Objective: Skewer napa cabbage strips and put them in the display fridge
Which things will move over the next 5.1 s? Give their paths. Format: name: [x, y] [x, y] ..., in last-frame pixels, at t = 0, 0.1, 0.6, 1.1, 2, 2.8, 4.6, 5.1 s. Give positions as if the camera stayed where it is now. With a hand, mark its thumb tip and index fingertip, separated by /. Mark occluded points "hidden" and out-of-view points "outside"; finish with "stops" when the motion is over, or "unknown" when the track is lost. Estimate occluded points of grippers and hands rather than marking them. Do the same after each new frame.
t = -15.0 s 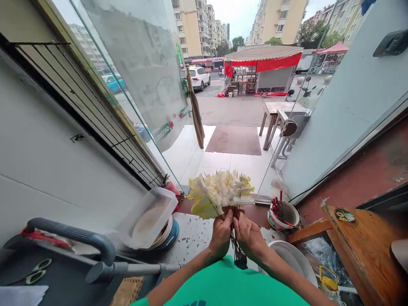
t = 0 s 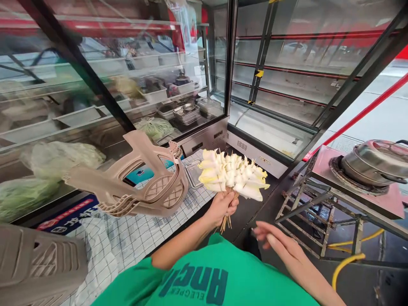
large bunch of napa cabbage skewers: [232, 174] [244, 162] [239, 147] [211, 148] [215, 171] [227, 166] [197, 155] [195, 163]
small bunch of napa cabbage skewers: hidden hidden hidden hidden [198, 160] [199, 178] stops
left hand: [239, 192]/[233, 202] [253, 175]/[249, 187] [251, 152]/[256, 165] [226, 145]/[229, 151] [222, 162]/[227, 165] [228, 156]/[233, 157] [206, 158]/[207, 158] [205, 164]/[206, 166]
right hand: [269, 236]/[256, 226] [261, 193]/[252, 190] [247, 151]/[251, 160] unknown

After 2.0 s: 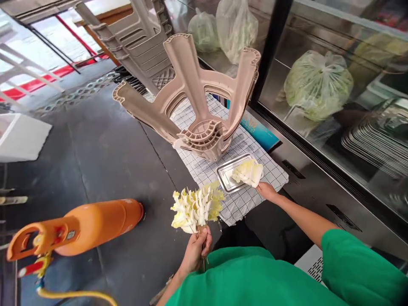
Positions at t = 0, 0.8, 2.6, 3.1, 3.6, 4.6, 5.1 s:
large bunch of napa cabbage skewers: [197, 208] [216, 230] [263, 170] [251, 166] [251, 166] [246, 167] [247, 166]
small bunch of napa cabbage skewers: [248, 173] [230, 174] stops
left hand: [208, 226]/[209, 236] [232, 241]/[236, 251] [255, 186]/[258, 186] [249, 182]/[247, 184] [249, 183]/[247, 185] [243, 183]/[241, 185] [241, 185]/[234, 177]
right hand: [253, 185]/[255, 189] [243, 181]/[244, 180] [264, 152]/[258, 165] [253, 151]/[250, 163] [260, 148]/[254, 155] [242, 169]/[245, 157] [246, 167]/[249, 153]

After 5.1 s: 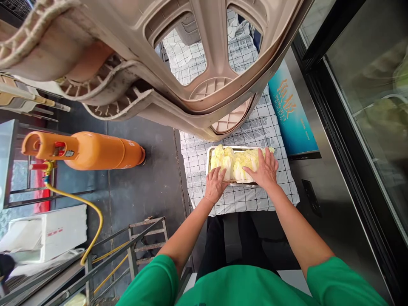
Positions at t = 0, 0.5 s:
left hand: [228, 183]/[226, 170] [209, 161]/[209, 163]
right hand: [244, 167]/[259, 150] [267, 169]/[264, 170]

